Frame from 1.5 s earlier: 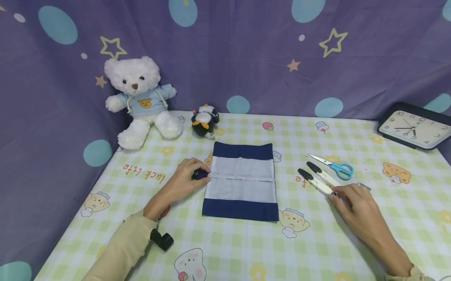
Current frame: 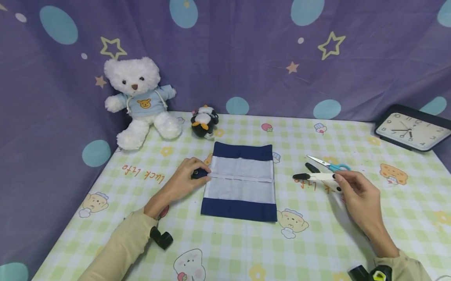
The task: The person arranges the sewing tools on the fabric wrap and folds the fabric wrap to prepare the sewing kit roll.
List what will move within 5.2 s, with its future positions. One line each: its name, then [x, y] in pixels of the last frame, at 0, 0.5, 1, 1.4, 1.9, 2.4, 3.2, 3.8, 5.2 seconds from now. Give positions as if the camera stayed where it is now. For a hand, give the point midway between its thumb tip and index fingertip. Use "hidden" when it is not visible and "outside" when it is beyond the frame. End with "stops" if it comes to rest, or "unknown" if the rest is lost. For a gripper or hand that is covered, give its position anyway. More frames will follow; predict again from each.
white thread snips with black cap: [315, 177] [305, 169] [289, 166] [276, 165] [263, 163] [255, 162] [250, 162] [247, 164] [238, 174]
right hand: [332, 175] [322, 166] [303, 160] [288, 156] [273, 152] [264, 148] [256, 147] [250, 148] [236, 156]

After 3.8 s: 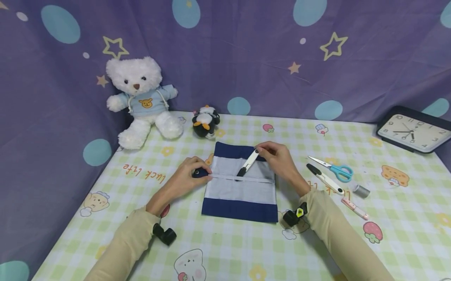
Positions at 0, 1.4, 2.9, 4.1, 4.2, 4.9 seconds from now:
white thread snips with black cap: [248, 164] [239, 174] [238, 181] stops
right hand: [252, 148] [238, 156] [233, 163] [247, 161] [254, 160] [294, 165]

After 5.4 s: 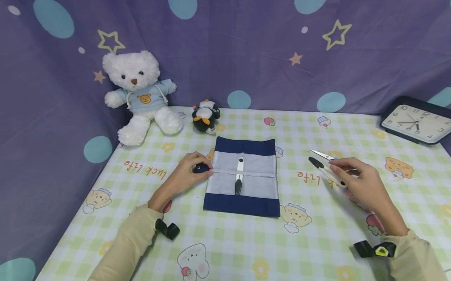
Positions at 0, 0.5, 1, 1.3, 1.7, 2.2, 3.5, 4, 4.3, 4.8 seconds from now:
white thread snips with black cap: [327, 172] [327, 172] [327, 172] [327, 171] [326, 171] [326, 169] [310, 159] [296, 154] [284, 153] [267, 152]
right hand: [326, 165] [337, 176] [338, 182] [336, 183] [336, 181] [338, 175] [325, 153] [309, 147] [296, 144] [277, 142]

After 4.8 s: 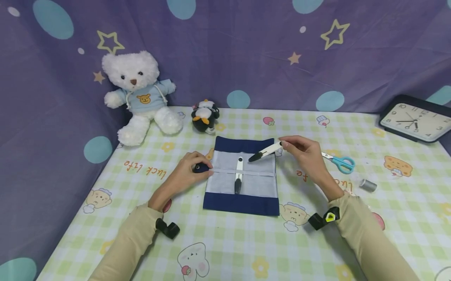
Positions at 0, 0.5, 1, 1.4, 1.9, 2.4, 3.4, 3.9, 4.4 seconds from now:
white thread snips with black cap: [266, 151] [250, 153] [242, 154] [241, 154] [241, 153] [238, 153] [235, 154] [234, 158] [232, 161]
left hand: [208, 171] [212, 172] [218, 173] [221, 173] stops
right hand: [276, 142] [259, 141] [248, 140] [247, 139] [244, 137] [240, 135] [234, 137] [231, 141] [230, 143]

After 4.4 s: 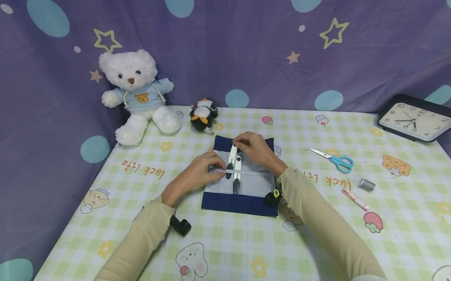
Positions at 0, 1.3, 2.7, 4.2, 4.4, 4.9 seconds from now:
white thread snips with black cap: [231, 161] [229, 169] [229, 175] stops
right hand: [228, 143] [224, 152] [223, 160] [261, 150] [275, 149] [306, 148]

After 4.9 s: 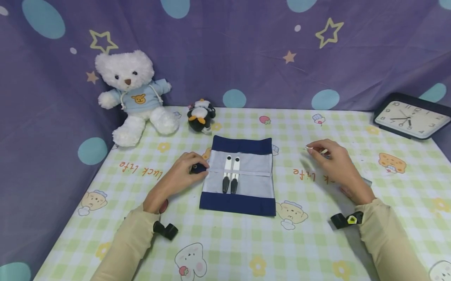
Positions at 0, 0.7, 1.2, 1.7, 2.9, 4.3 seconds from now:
scissors with turquoise handles: [325, 155] [325, 155] [325, 155] [329, 157] [329, 153] [317, 147]
right hand: [303, 147] [338, 153] [341, 158] [341, 160] [343, 150] [334, 141]

